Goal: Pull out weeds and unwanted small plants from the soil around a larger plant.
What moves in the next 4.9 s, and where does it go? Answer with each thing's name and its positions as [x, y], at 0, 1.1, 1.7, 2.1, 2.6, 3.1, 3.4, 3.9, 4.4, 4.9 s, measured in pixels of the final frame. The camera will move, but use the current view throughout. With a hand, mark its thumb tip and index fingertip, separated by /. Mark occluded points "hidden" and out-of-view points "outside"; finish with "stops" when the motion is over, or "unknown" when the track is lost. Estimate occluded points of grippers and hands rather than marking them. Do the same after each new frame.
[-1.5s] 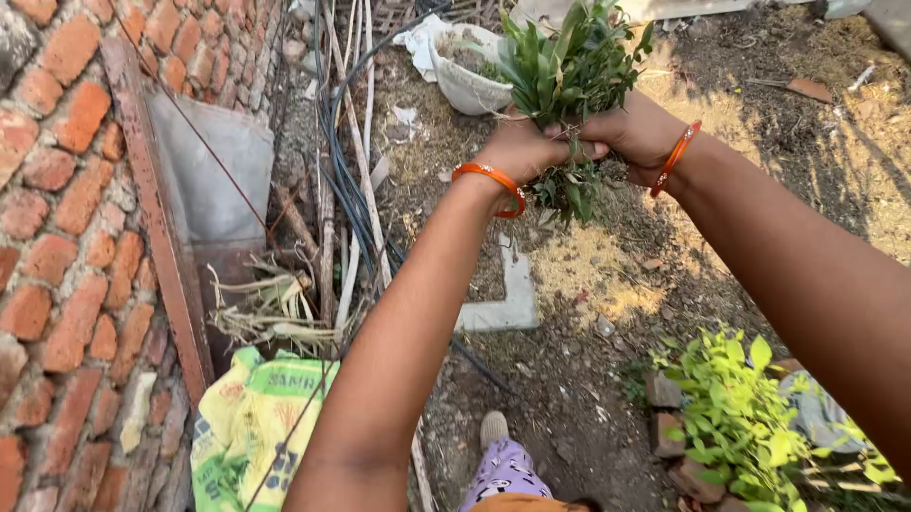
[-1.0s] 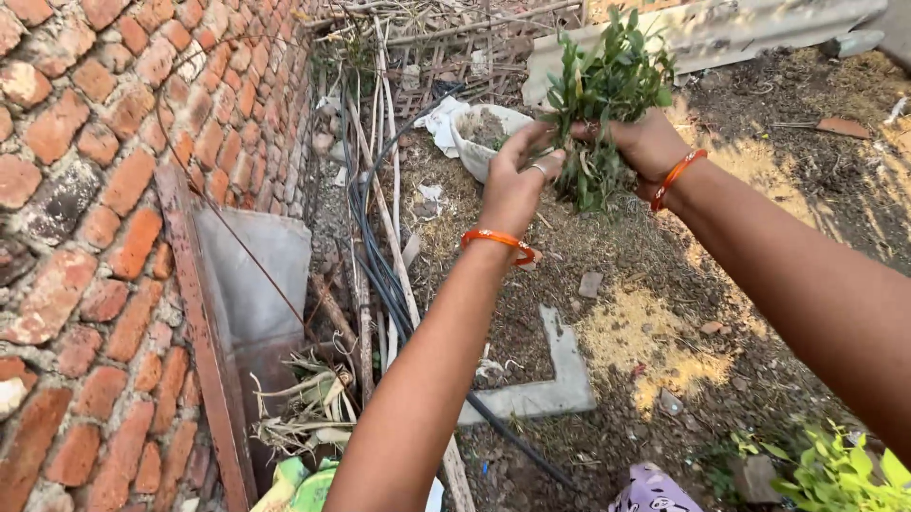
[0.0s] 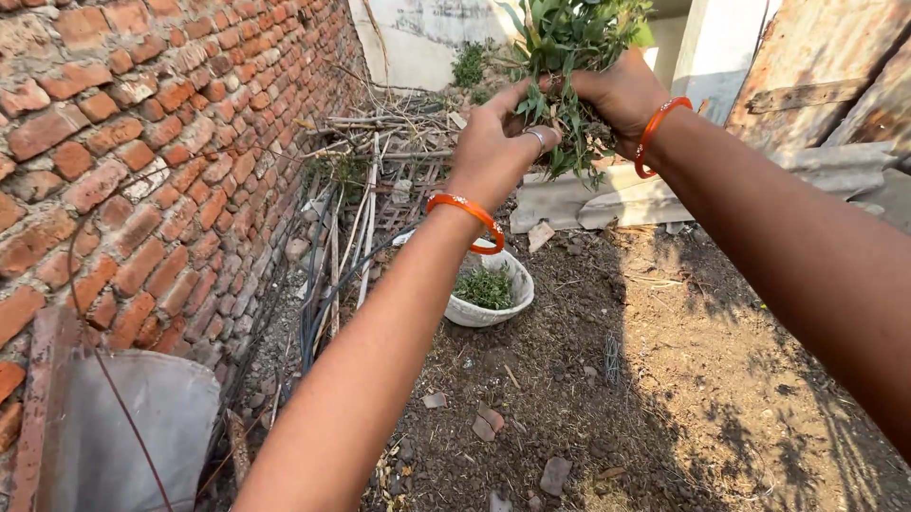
large bunch of leafy weeds: [572, 68] [540, 170] [526, 219] [530, 280] [530, 280] [530, 280] [530, 280] hidden hidden hidden
left hand: [553, 135]/[534, 79] [502, 153]/[499, 138] [488, 177]/[487, 171] [486, 188]/[489, 178] [487, 225]/[496, 222] [533, 252]/[545, 256] [581, 296]/[594, 302] [676, 437]/[687, 450] outside outside
right hand: [549, 89]/[546, 65] [518, 140]/[518, 144] [500, 167]/[502, 169] [504, 180]/[508, 176] [543, 227]/[544, 224] [598, 311]/[604, 307] [653, 390]/[660, 387] outside outside outside

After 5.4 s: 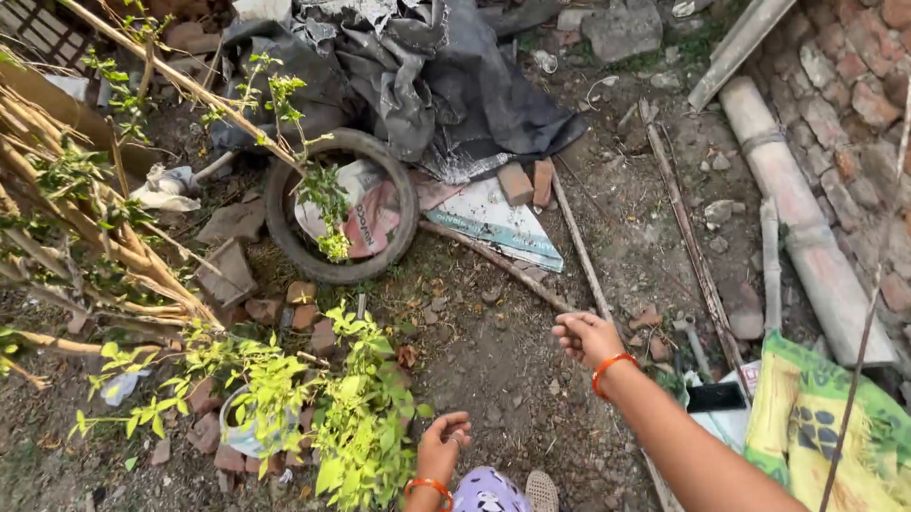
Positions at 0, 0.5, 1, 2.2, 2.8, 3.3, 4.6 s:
left hand: [460, 435]/[464, 419] [421, 307]/[427, 296] [424, 296]/[430, 287] [456, 282]/[446, 269] [449, 256]/[436, 251] [464, 249]/[450, 247] [470, 279]/[460, 281]
right hand: [569, 323]/[561, 325] [550, 234]/[543, 233] [539, 214]/[533, 209] [519, 185]/[512, 182] [492, 172]/[493, 176] [480, 187]/[480, 191] [464, 254]/[460, 258]

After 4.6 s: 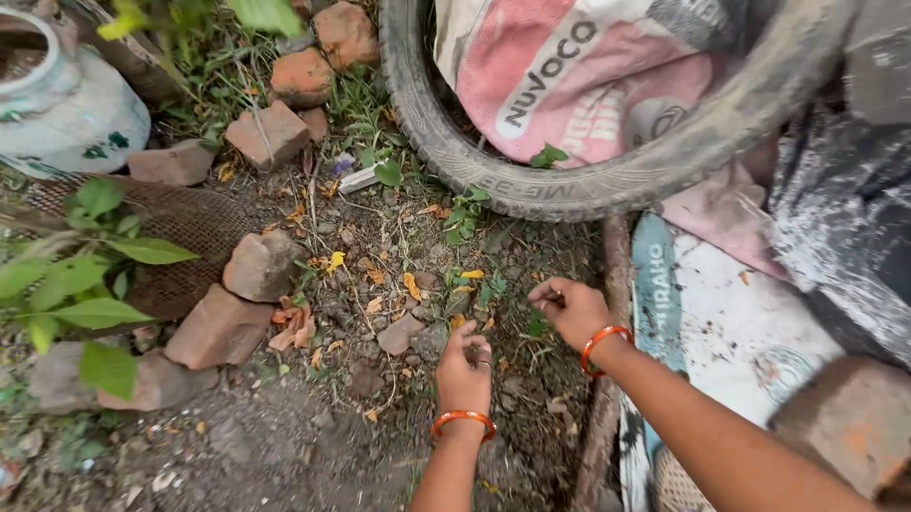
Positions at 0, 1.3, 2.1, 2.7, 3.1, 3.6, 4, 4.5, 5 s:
small bunch of weed sprigs: [488, 290] [528, 247] [481, 311] [498, 356] [495, 370] [487, 381] [420, 339] [436, 313] [424, 280]
left hand: [485, 351]/[474, 325] [496, 282]/[498, 269] [465, 320]/[476, 324] [483, 355]/[489, 358] [482, 370]/[485, 373] [475, 383]/[482, 374] [427, 338]/[431, 325] [424, 327]/[433, 334] [411, 295]/[422, 304]
right hand: [547, 307]/[536, 299] [529, 264]/[536, 250] [561, 344]/[543, 322] [547, 323]/[542, 318] [532, 333]/[532, 329] [523, 300]/[518, 290] [448, 358]/[443, 342] [460, 321]/[461, 302] [478, 260]/[486, 226]

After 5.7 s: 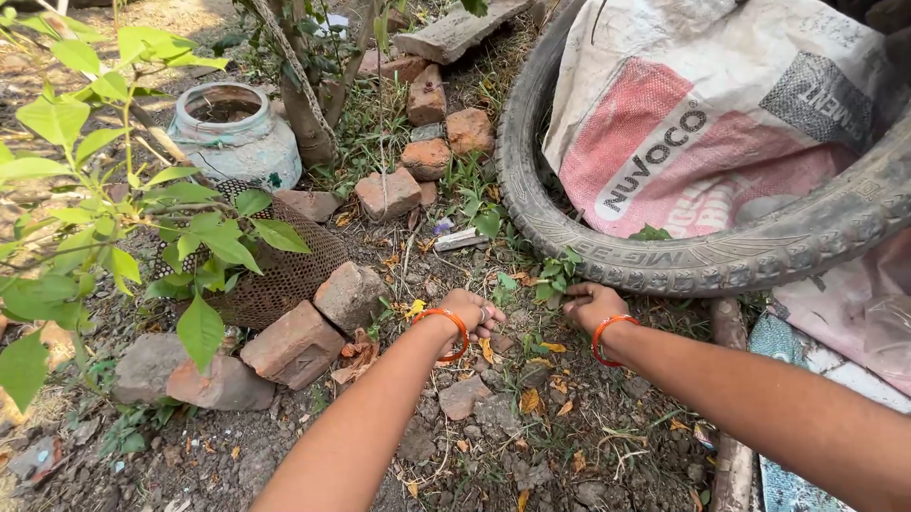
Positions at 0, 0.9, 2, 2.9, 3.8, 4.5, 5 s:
small bunch of weed sprigs: [504, 289] [510, 297] [506, 305] [513, 314] [561, 268] [530, 248] [552, 271]
left hand: [493, 311]/[502, 320] [498, 317]/[508, 328] [493, 327]/[502, 338] [495, 328]/[504, 343] [540, 267]/[549, 278] [507, 270]/[513, 294] [530, 287]/[535, 307]
right hand: [567, 311]/[568, 293] [563, 291]/[573, 289] [558, 282]/[558, 274] [582, 287]/[569, 271] [572, 306]/[556, 288] [659, 328]/[649, 319] [598, 341]/[588, 319]

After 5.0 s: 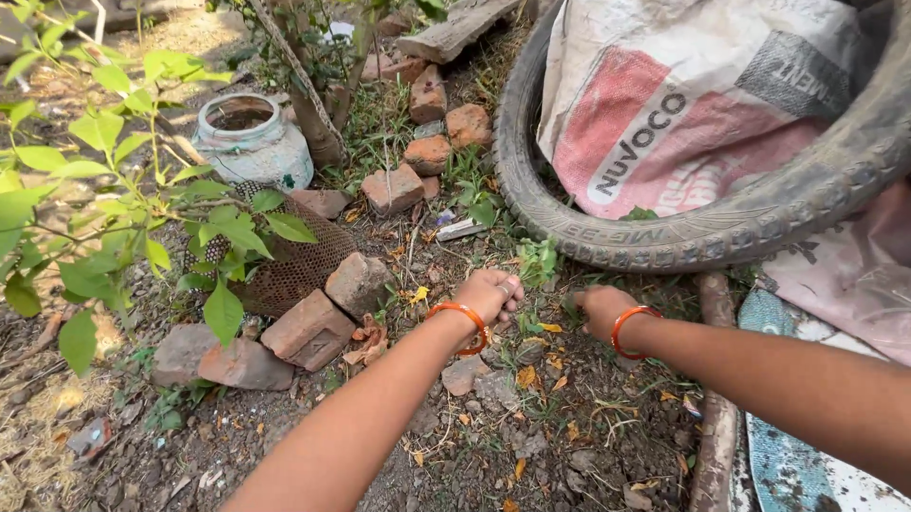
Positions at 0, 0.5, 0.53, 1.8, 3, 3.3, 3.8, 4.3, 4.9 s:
small bunch of weed sprigs: [535, 263] [542, 263] [542, 262] [566, 267] [474, 282] [515, 283] [561, 286] [515, 294] [513, 305]
left hand: [515, 278]/[519, 298] [522, 275]/[525, 297] [521, 276]/[524, 297] [553, 288]/[560, 304] [462, 300]/[460, 321] [500, 294]/[500, 317] [548, 283]/[546, 308] [501, 307]/[501, 331] [497, 317]/[498, 339]
right hand: [586, 329]/[577, 309] [584, 320]/[584, 315] [586, 317]/[586, 313] [577, 316]/[576, 305] [576, 378]/[578, 367] [580, 379]/[556, 364] [555, 389]/[522, 362] [542, 386]/[543, 365] [567, 366]/[569, 362]

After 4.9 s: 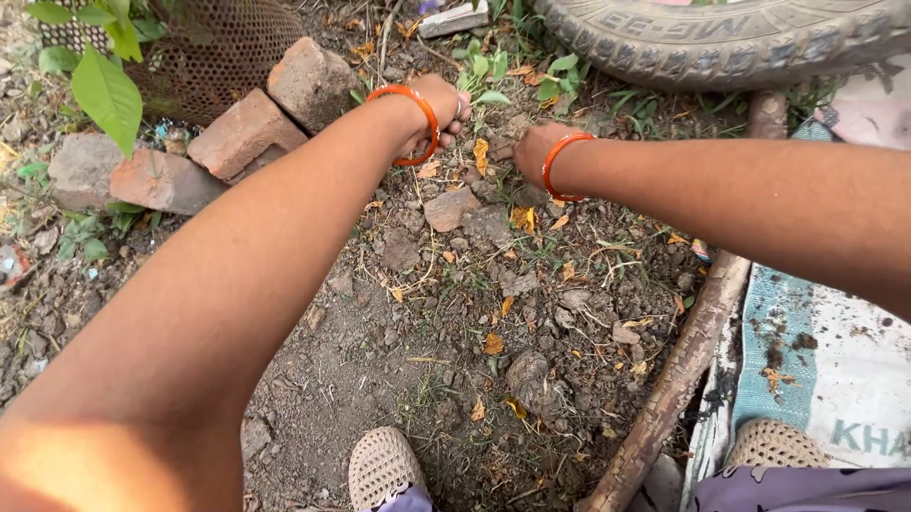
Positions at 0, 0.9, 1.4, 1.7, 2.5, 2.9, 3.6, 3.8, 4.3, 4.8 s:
small bunch of weed sprigs: [483, 77] outside outside outside [462, 97] [474, 111] [425, 110] [407, 110] [429, 116] [440, 122]
left hand: [463, 95]/[463, 119] [562, 22]/[565, 56] outside/[533, 68] [494, 42]/[483, 80] [455, 127]/[447, 153] [467, 141]/[464, 161] [432, 136]/[442, 155] [421, 139]/[431, 157] [440, 156]/[443, 173] [430, 158]/[415, 170]
right hand: [537, 164]/[539, 162] [574, 16]/outside [562, 34]/[564, 8] [530, 55]/[529, 24] [523, 258]/[507, 226] [516, 230]/[514, 226] [453, 161]/[460, 156] [439, 166]/[448, 164] [444, 174]/[447, 157] [496, 161]/[493, 156]

